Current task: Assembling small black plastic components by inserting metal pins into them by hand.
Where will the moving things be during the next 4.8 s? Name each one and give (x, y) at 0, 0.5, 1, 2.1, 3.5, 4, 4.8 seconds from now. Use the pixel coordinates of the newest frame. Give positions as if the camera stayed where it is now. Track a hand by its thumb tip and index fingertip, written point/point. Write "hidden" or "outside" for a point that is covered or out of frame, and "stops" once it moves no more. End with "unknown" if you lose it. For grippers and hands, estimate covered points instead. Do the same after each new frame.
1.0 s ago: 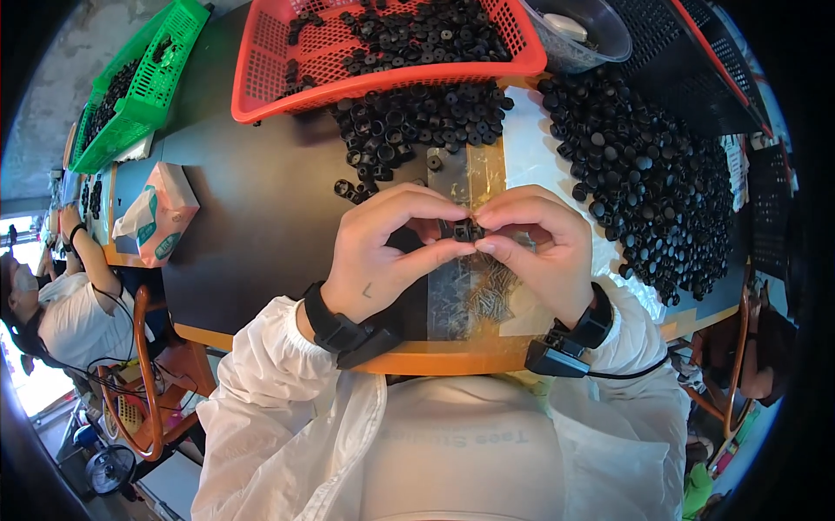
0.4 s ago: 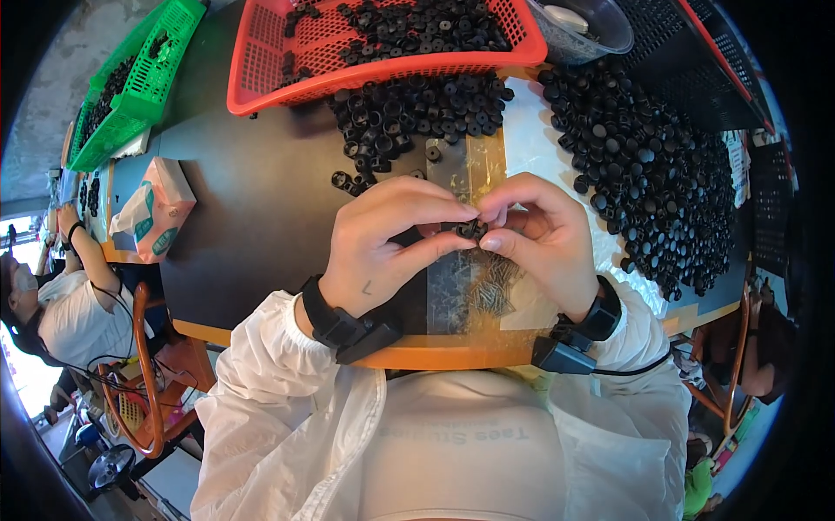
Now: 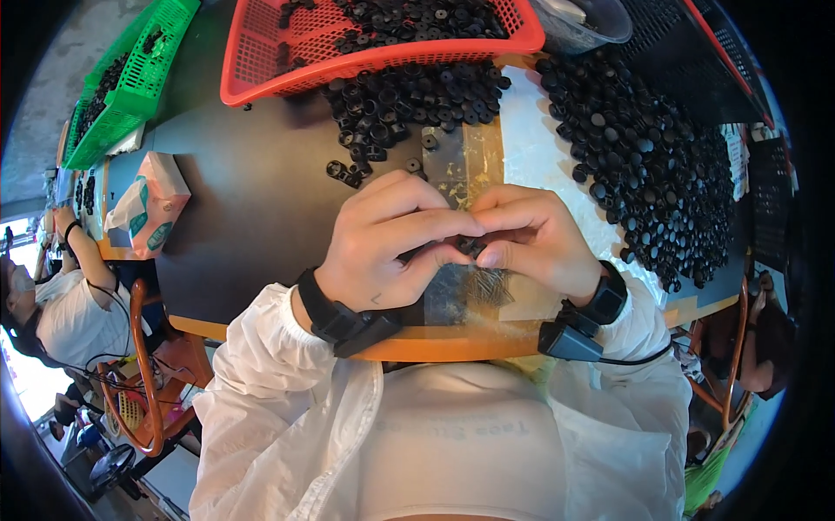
black plastic round cap: hidden hidden hidden (500, 132) (476, 199) (475, 202) (471, 219)
left hand: (459, 250)/(474, 225) (447, 262)/(469, 254) (417, 195)/(419, 161) (442, 256)/(448, 246) (439, 208)/(451, 177) (438, 209)/(447, 191) (449, 230)/(447, 211)
right hand: (476, 262)/(458, 232) (460, 266)/(448, 246) (641, 113)/(646, 88) (507, 145)/(505, 120) (484, 214)/(474, 187) (482, 217)/(477, 186) (478, 230)/(469, 201)

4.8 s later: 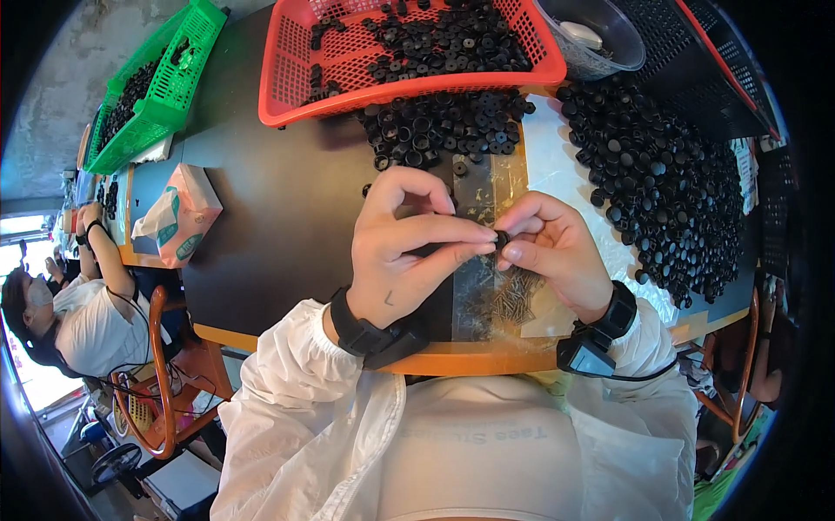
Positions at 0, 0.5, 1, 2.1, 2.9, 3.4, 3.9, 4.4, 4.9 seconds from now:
black plastic round cap: (501, 240) (496, 243) (495, 237) (499, 225) (505, 218) (497, 223) (499, 226) (502, 234) (504, 223)
left hand: (481, 250)/(480, 232) (468, 251)/(482, 241) (464, 246)/(474, 230) (407, 167)/(385, 141) (476, 238)/(487, 200) (472, 240)/(479, 200) (478, 242)/(490, 207) (476, 244)/(477, 209) (482, 245)/(478, 208)
right hand: (507, 250)/(499, 222) (497, 260)/(497, 233) (499, 255)/(496, 226) (503, 241)/(497, 214) (504, 236)/(503, 204) (500, 241)/(502, 210) (501, 243)/(503, 213) (499, 246)/(507, 222) (507, 240)/(501, 206)

